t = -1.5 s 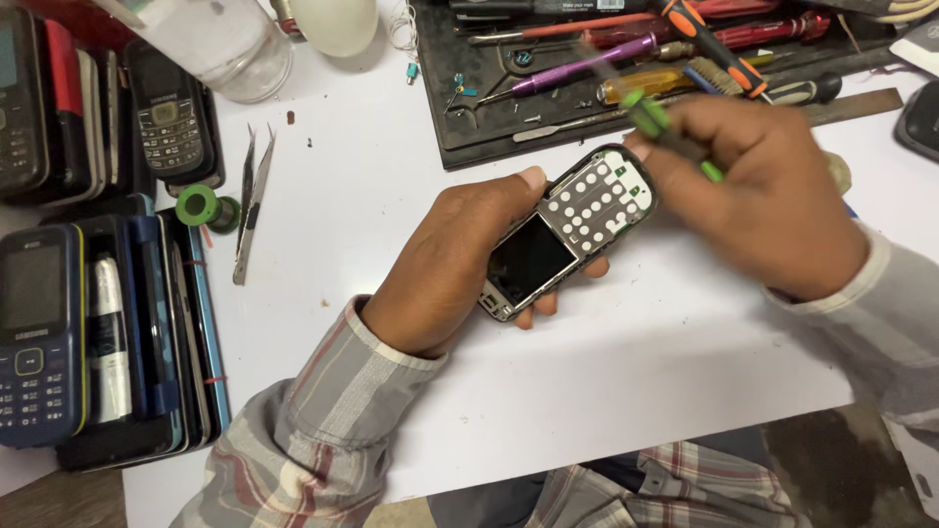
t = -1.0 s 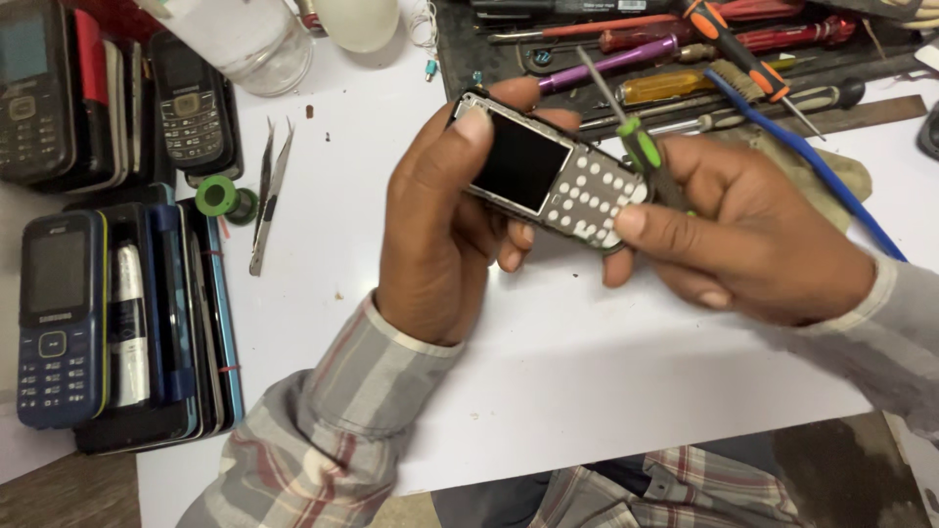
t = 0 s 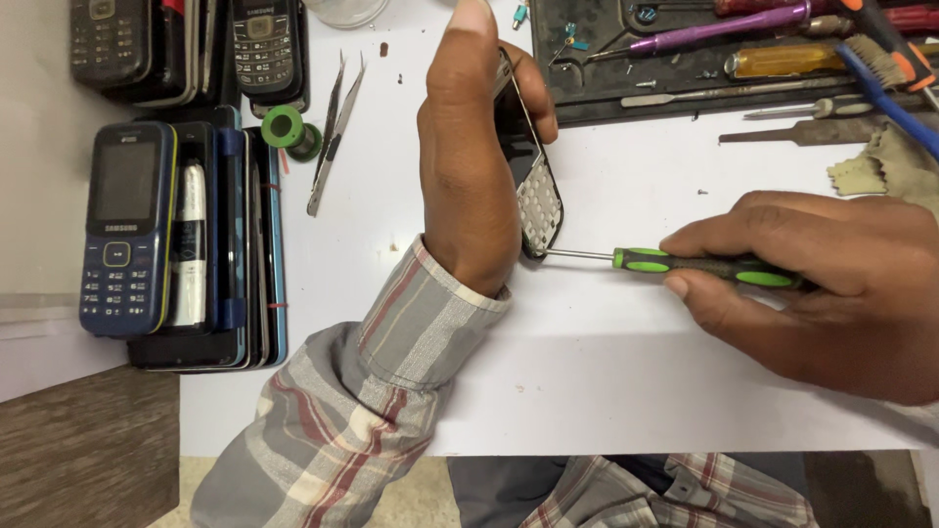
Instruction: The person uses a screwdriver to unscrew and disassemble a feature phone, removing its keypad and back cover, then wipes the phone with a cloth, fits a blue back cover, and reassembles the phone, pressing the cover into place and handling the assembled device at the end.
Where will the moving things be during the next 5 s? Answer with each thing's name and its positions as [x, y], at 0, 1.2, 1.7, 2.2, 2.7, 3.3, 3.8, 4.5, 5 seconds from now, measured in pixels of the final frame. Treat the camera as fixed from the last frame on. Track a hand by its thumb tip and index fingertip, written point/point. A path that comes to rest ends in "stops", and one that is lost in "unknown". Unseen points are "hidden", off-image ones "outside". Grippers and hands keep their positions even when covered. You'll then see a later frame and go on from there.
feature phone without front cover: [525, 164] [536, 179] [533, 181] [505, 164] [545, 176] [570, 189] stops
green and black screwdriver: [682, 264] [653, 272] [659, 273] [671, 271] [796, 168] [785, 235] [778, 216] [783, 208] [788, 207]
left hand: [452, 5]/[534, 107] [480, 46]/[532, 145] [478, 48]/[531, 146] [417, 34]/[507, 105] [475, 34]/[581, 116] [537, 58]/[620, 115] [533, 55]/[616, 119] [521, 55]/[607, 118] [521, 48]/[608, 119]
right hand: [664, 294]/[672, 248] [644, 299]/[657, 270] [653, 291]/[661, 258] [661, 287]/[670, 259] [827, 157]/[841, 141] [719, 243]/[709, 234] [710, 215]/[696, 225] [726, 199]/[708, 216] [731, 198]/[714, 213]

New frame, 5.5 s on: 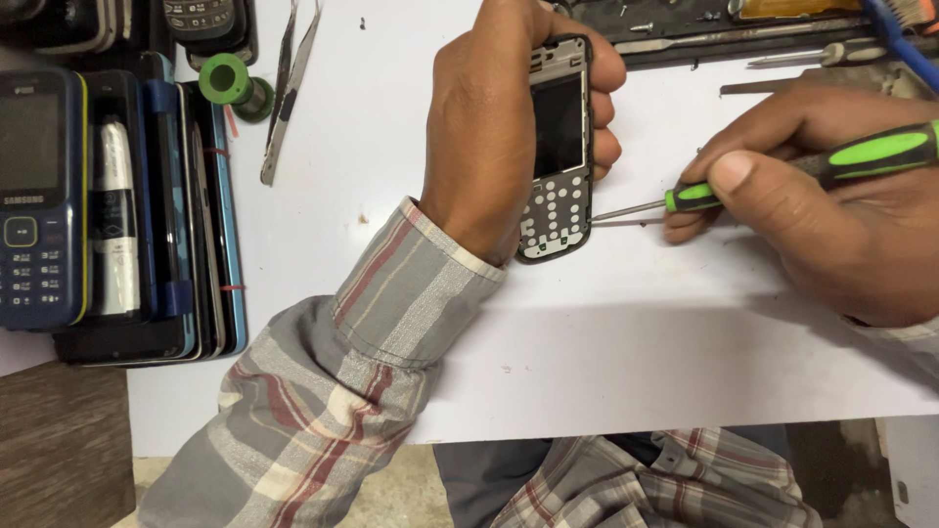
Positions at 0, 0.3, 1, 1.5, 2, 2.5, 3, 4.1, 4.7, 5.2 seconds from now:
feature phone without front cover: [559, 151] [560, 150] [560, 155] [565, 158] [567, 162] [532, 146] [536, 141] [608, 29] [603, 186] [634, 276]
green and black screwdriver: [785, 173] [791, 171] [794, 166] [763, 270] [746, 304] [806, 220] [823, 155] [733, 136] [781, 132] [861, 176]
left hand: outside/[601, 74] outside/[599, 74] outside/[605, 77] outside/[601, 80] outside/[607, 85] outside/[569, 47] outside/[566, 39] [505, 28]/outside [624, 207]/[625, 133] [678, 284]/[650, 214]
right hand: [730, 164]/[712, 180] [740, 164]/[718, 178] [762, 149]/[725, 147] [682, 237]/[699, 217] [680, 288]/[673, 253] [751, 202]/[759, 149] [801, 118]/[794, 97] [713, 169]/[706, 141] [748, 169]/[745, 158] [755, 215]/[765, 199]

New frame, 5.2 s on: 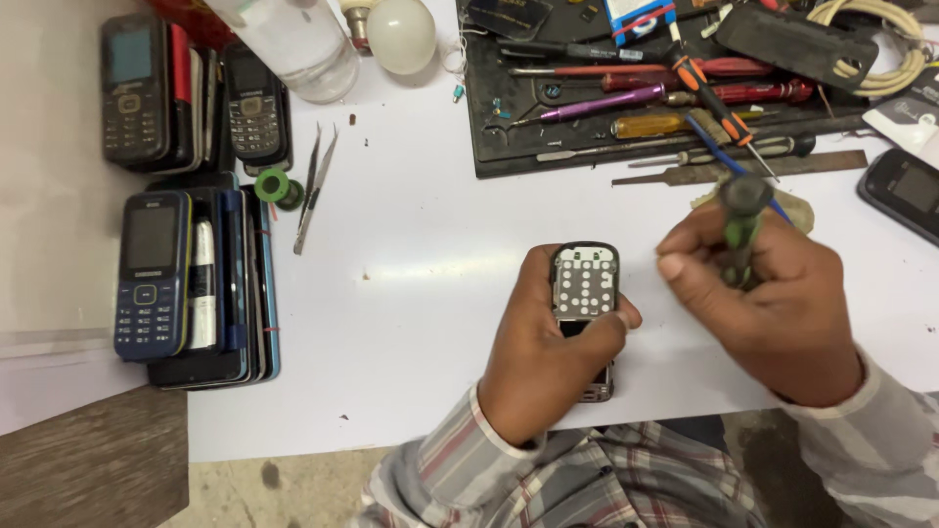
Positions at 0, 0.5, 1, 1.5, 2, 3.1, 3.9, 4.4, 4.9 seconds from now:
feature phone without front cover: [585, 312] [625, 346] [631, 336] [619, 324] [613, 320] [580, 308] [586, 310] [582, 299] [552, 271]
green and black screwdriver: [741, 232] [699, 323] [708, 347] [673, 328] [649, 291] [809, 192] [742, 281] [733, 303] [698, 294]
left hand: [618, 318]/[596, 262] [677, 387]/[616, 272] [687, 407]/[616, 274] [667, 376]/[608, 249] [659, 364]/[608, 239] [591, 281]/[586, 233] [580, 273]/[593, 236] [579, 273]/[587, 232] [557, 261]/[556, 214]
right hand: [671, 262]/[678, 249] [627, 304]/[638, 277] [642, 316]/[656, 286] [642, 309]/[639, 276] [637, 305]/[639, 273] [757, 207]/[726, 204] [693, 286]/[734, 254] [702, 304]/[751, 298] [687, 303]/[715, 271]

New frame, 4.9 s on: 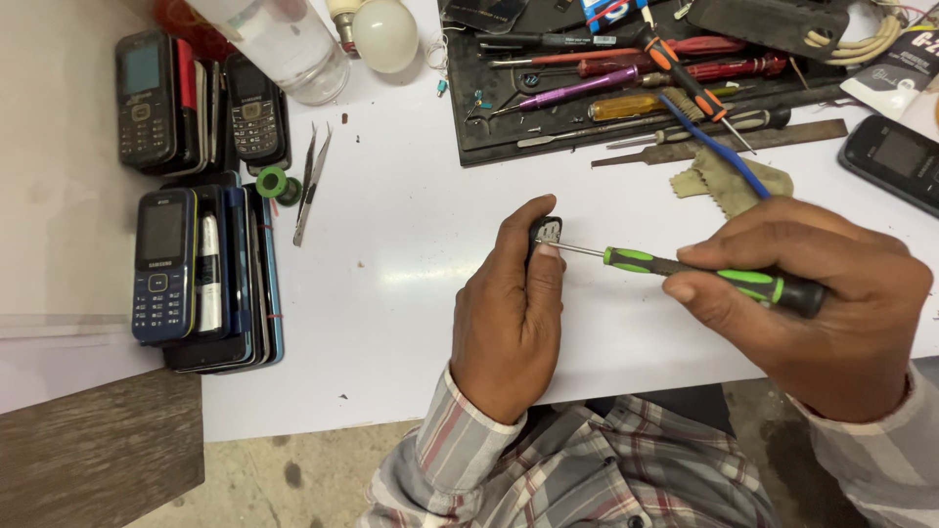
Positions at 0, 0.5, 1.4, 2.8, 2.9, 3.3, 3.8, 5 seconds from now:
feature phone without front cover: [544, 257] [536, 246] [542, 247] [544, 249] [545, 250] [546, 250] [509, 270] [526, 278]
green and black screwdriver: [687, 271] [652, 279] [661, 292] [658, 298] [657, 297] [658, 301] [664, 292] [648, 292]
left hand: [547, 246]/[547, 202] [539, 253]/[536, 203] [547, 261]/[540, 209] [547, 264]/[543, 208] [548, 265]/[543, 211] [550, 265]/[546, 210] [535, 263]/[536, 234] [542, 276]/[536, 234]
right hand: [676, 281]/[702, 248] [668, 282]/[664, 271] [648, 310]/[654, 297] [635, 315]/[650, 291] [643, 314]/[649, 305] [638, 321]/[647, 301] [645, 311]/[654, 283] [650, 300]/[658, 303]

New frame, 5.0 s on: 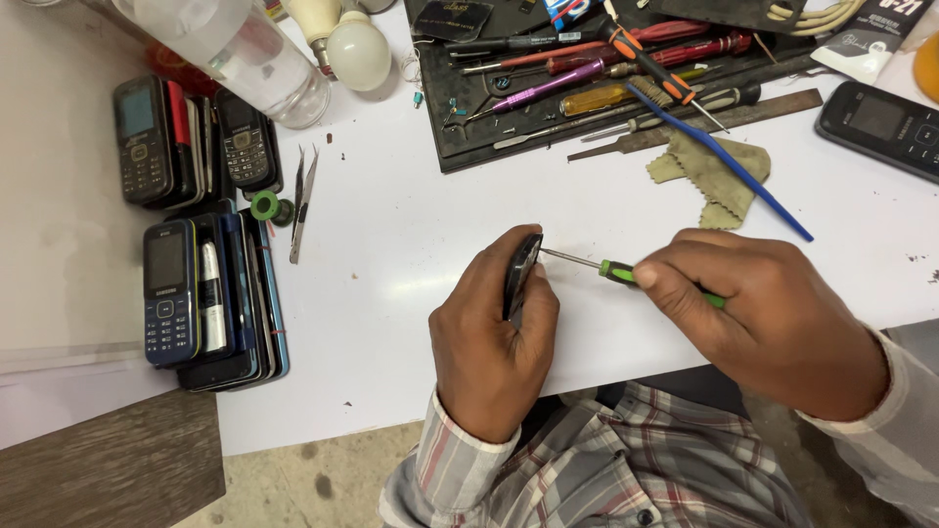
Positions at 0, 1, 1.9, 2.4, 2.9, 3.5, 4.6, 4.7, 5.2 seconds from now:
feature phone without front cover: [519, 276] [522, 274] [521, 272] [523, 272] [523, 273] [506, 268] [485, 277] [494, 277] [528, 286]
green and black screwdriver: [646, 279] [640, 279] [641, 279] [643, 277] [643, 277] [642, 277] [515, 104] [516, 104] [605, 188]
left hand: [535, 272]/[526, 232] [534, 273]/[527, 230] [533, 273]/[526, 229] [534, 273]/[528, 227] [533, 275]/[527, 228] [518, 268]/[510, 232] [504, 288]/[486, 246] [509, 290]/[492, 246] [554, 314]/[522, 242]
right hand: [648, 287]/[658, 290] [642, 283]/[641, 290] [641, 286]/[636, 294] [643, 280]/[641, 293] [639, 282]/[641, 292] [640, 286]/[638, 284] [527, 117]/[535, 101] [525, 118]/[535, 100] [587, 217]/[583, 205]

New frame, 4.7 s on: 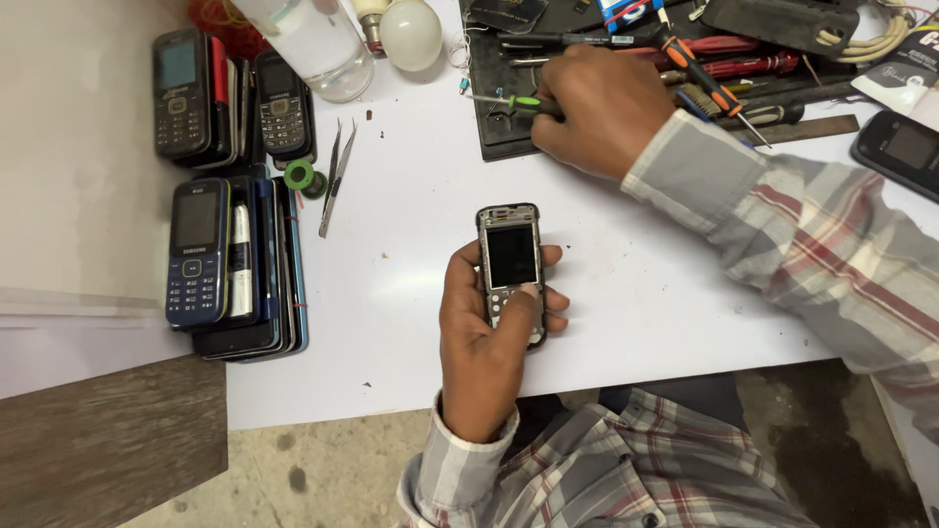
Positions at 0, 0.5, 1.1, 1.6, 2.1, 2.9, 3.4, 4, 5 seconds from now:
feature phone without front cover: [512, 273] [547, 284] [561, 286] [563, 307] [544, 318] [523, 301] [533, 301] [535, 304] [524, 236]
green and black screwdriver: [543, 106] [634, 193] [632, 212] [620, 215] [644, 239] [665, 308] [664, 311] [661, 315] [642, 254]
left hand: [527, 286]/[512, 242] [573, 314]/[544, 240] [568, 316]/[542, 237] [587, 320]/[566, 270] [560, 278]/[559, 274] [553, 278]/[542, 269] [558, 282]/[539, 255] [561, 286]/[536, 252] [549, 236]/[531, 191]
right hand: [551, 121]/[562, 104] [614, 220]/[609, 209] [609, 243]/[603, 225] [598, 257]/[598, 252] [624, 260]/[625, 238] [655, 331]/[656, 285] [670, 325]/[651, 293] [667, 318]/[657, 299] [652, 263]/[646, 266]

